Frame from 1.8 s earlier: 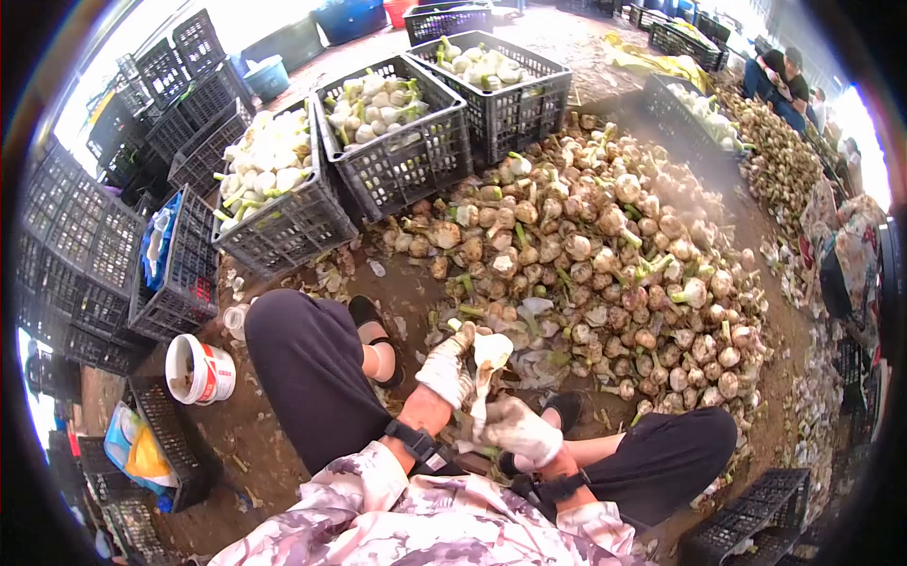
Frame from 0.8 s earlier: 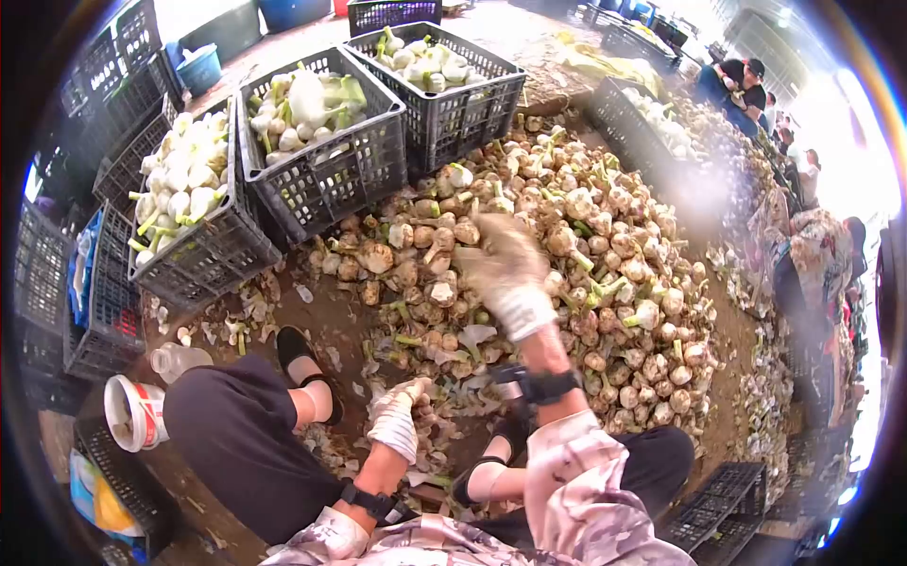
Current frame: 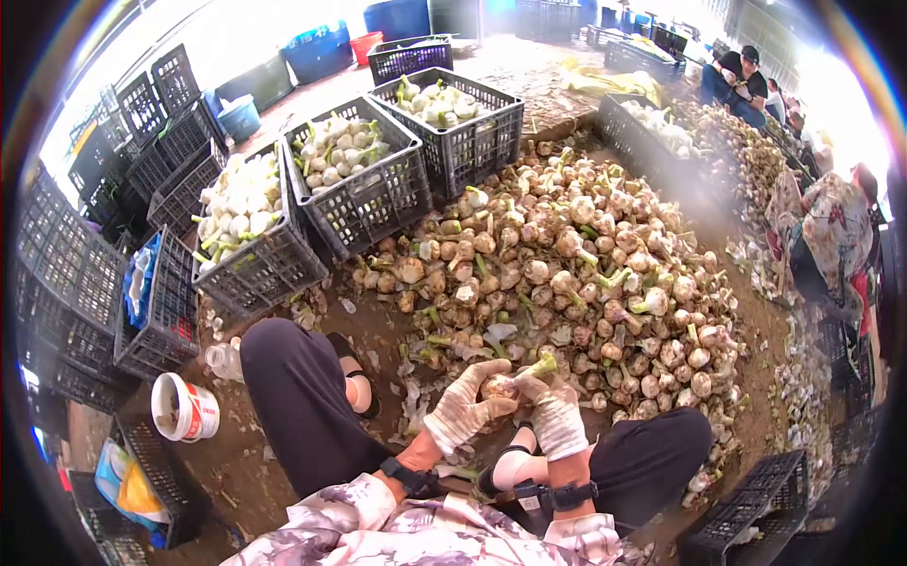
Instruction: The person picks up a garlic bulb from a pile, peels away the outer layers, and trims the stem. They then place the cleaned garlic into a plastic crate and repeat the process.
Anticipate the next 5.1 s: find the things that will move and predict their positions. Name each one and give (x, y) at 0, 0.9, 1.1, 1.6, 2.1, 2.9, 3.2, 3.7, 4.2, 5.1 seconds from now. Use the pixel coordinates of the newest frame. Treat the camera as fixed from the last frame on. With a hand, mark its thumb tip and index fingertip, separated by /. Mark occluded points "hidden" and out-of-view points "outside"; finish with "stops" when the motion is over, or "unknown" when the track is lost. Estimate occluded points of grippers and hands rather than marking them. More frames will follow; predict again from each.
garlic bulb with thick green stem: (500, 388) (474, 382) (481, 391) (486, 396) (475, 403) (464, 391) (473, 389) (443, 369) (444, 370) (413, 233)
left hand: (515, 404)/(506, 367) (453, 356)/(483, 382) (474, 368)/(467, 363) (481, 379)/(483, 369) (464, 375)/(475, 376) (466, 366)/(465, 366) (472, 369)/(473, 366) (416, 346)/(442, 348) (427, 354)/(426, 352) (437, 367)/(440, 369)
right hand: (523, 380)/(523, 377) (505, 384)/(501, 371) (502, 397)/(499, 384) (503, 396)/(497, 394) (482, 418)/(485, 406) (478, 397)/(490, 371) (492, 397)/(498, 370) (462, 456)/(453, 452) (466, 391)/(474, 375) (414, 234)/(416, 220)

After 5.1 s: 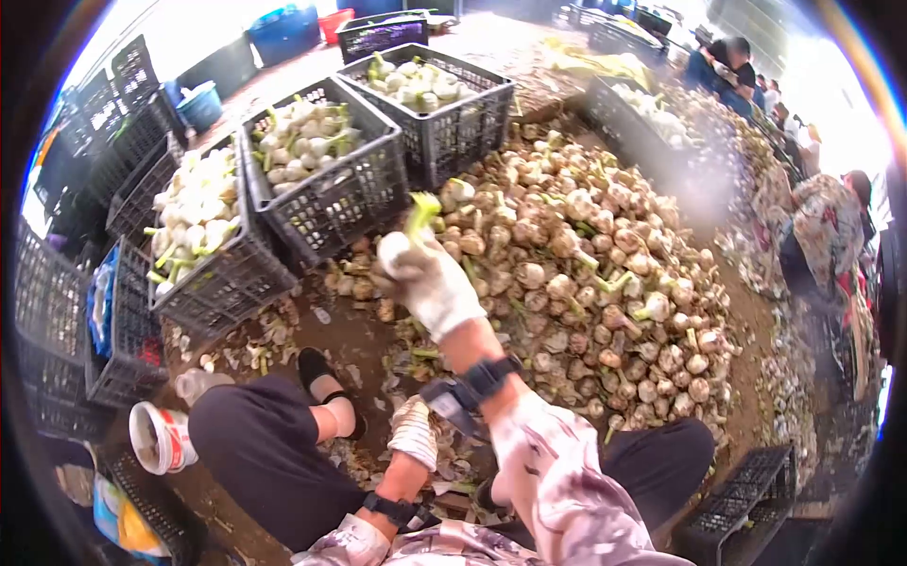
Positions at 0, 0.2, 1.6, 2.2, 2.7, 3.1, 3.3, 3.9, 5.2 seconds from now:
garlic bulb with thick green stem: (398, 250) (380, 294) hidden hidden hidden hidden hidden hidden hidden
garlic bulb with slender green stem: hidden hidden (517, 422) (512, 430) (488, 425) (478, 417) (484, 424) (485, 433) (464, 425)
left hand: (430, 393)/(433, 394) (441, 394)/(445, 396) (527, 439)/(516, 403) (516, 441)/(509, 409) (464, 393)/(490, 427) (460, 395)/(471, 397) (479, 413)/(481, 396) (463, 420)/(480, 398) (454, 401)/(456, 394)
right hand: (400, 253)/(401, 234) (378, 302)/(391, 243) (549, 423)/(545, 408) (546, 435)/(538, 420) (506, 435)/(507, 413) (507, 432)/(506, 417) (497, 430)/(498, 417) (482, 445)/(483, 429) (495, 432)/(494, 410)

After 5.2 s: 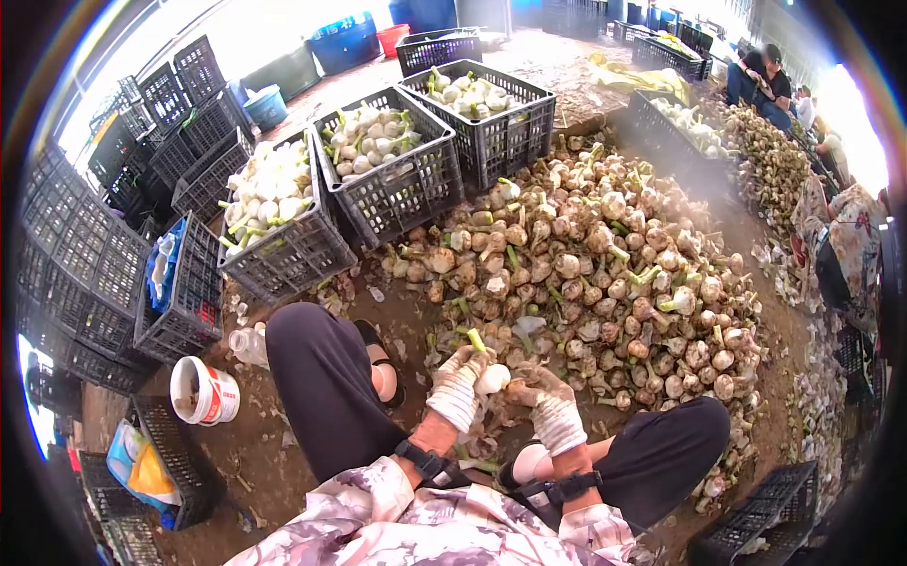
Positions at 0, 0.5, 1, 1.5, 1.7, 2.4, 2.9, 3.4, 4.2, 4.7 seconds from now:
garlic bulb with slender green stem: (492, 378) (502, 378) (501, 381) (506, 376) (498, 368) (491, 372) (482, 377) (482, 381) (470, 65) hidden
left hand: (485, 354)/(488, 350) (505, 362)/(502, 357) (500, 360)/(499, 359) (519, 372)/(512, 362) (476, 344)/(493, 339) (469, 339)/(485, 352) (446, 328)/(474, 358) (445, 331)/(476, 359) (475, 354)/(483, 358) (502, 361)/(508, 367)
right hand: (518, 384)/(521, 368) (526, 376)/(529, 362) (524, 384)/(526, 365) (520, 381)/(529, 361) (507, 401)/(506, 392) (520, 377)/(517, 360) (517, 399)/(516, 381) (501, 395)/(504, 385) (515, 189)/(516, 171) (680, 297)/(687, 293)

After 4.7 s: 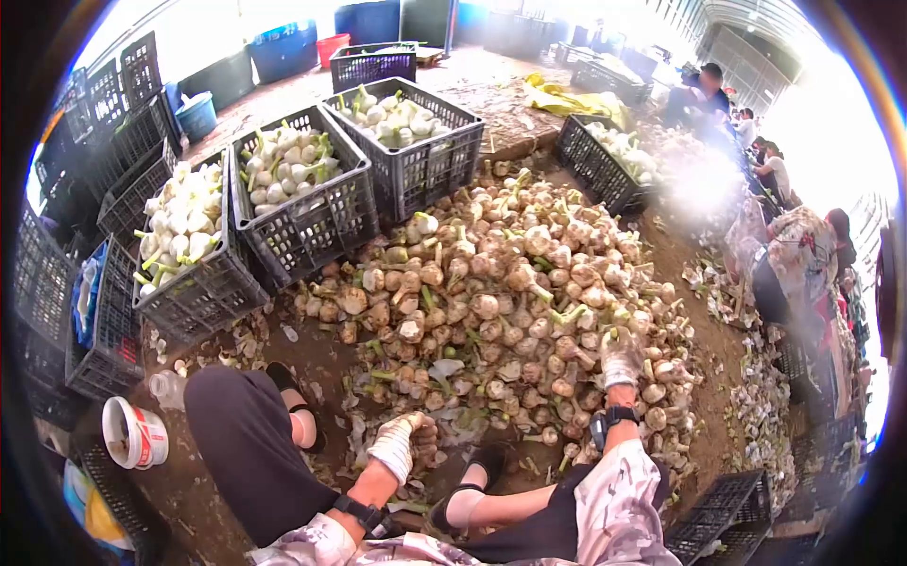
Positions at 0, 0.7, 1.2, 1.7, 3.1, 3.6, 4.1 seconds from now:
large pale garlic bulb with green stem: (618, 337) (445, 441) (414, 431) (435, 452) (394, 413) (403, 413) (385, 414)
left hand: (418, 415)/(425, 420) (437, 444)/(446, 420) (401, 413)/(426, 422) (422, 430)/(422, 413) (365, 395)/(385, 397) (379, 399)/(386, 397) (365, 391)/(372, 407)
right hand: (607, 337)/(615, 333) (476, 447)/(470, 433) (449, 441)/(452, 422) (451, 466)/(441, 460) (434, 499)/(422, 478) (416, 447)/(434, 405) (433, 448)/(429, 428)

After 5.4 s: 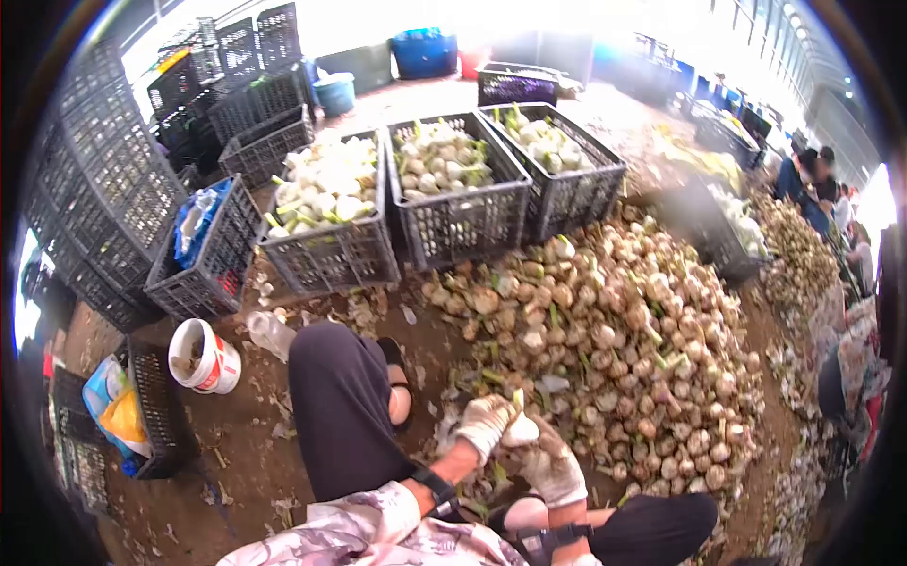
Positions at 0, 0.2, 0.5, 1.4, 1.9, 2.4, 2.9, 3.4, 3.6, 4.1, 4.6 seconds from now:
large pale garlic bulb with green stem: (520, 429) (518, 437) (546, 394) hidden hidden hidden hidden hidden hidden hidden hidden
brownish garlic bulb with stem: hidden hidden hidden hidden (644, 462) (542, 433) (546, 432) (526, 435) (531, 443) (540, 438) (535, 448)
left hand: (516, 407)/(516, 411) (520, 414)/(519, 413) (509, 416)/(508, 407) (539, 400)/(556, 424) (588, 430)/(614, 435) (557, 446)/(551, 413) (562, 435)/(557, 412) (517, 397)/(538, 424) (524, 396)/(544, 431) (535, 418)/(541, 413) (535, 418)/(542, 427)
right hand: (546, 438)/(530, 419) (535, 439)/(523, 423) (560, 373)/(556, 371) (709, 479)/(723, 464) (647, 469)/(668, 443) (564, 433)/(557, 424) (565, 448)/(559, 434) (558, 442)/(555, 428) (555, 454)/(554, 433) (569, 447)/(567, 439) (568, 435)/(566, 435)

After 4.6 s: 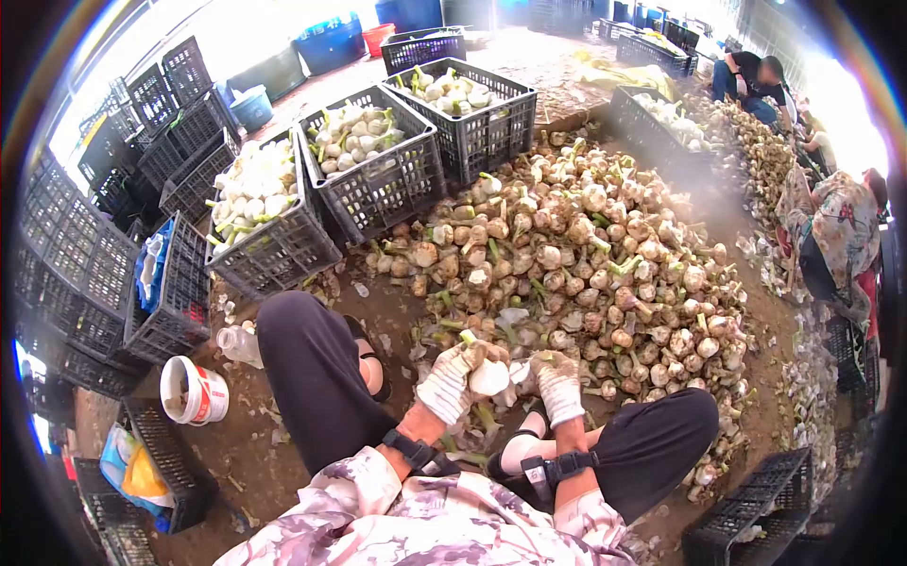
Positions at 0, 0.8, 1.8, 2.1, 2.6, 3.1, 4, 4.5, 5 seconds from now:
brownish garlic bulb with stem: (489, 376) (476, 370) (475, 362) (478, 361) (477, 357) (484, 360) (464, 351) (467, 212) hidden
left hand: (479, 345)/(491, 353) (482, 346)/(474, 342) (462, 338)/(474, 331) (475, 342)/(481, 335) (465, 335)/(471, 333) (477, 342)/(483, 338) (432, 324)/(455, 333) (445, 341)/(453, 346) (459, 327)/(460, 360)
right hand: (531, 360)/(531, 361) (504, 373)/(506, 352) (516, 367)/(512, 350) (502, 365)/(503, 352) (506, 367)/(508, 350) (509, 365)/(510, 349) (505, 367)/(511, 353) (494, 242)/(477, 235) (754, 438)/(760, 427)

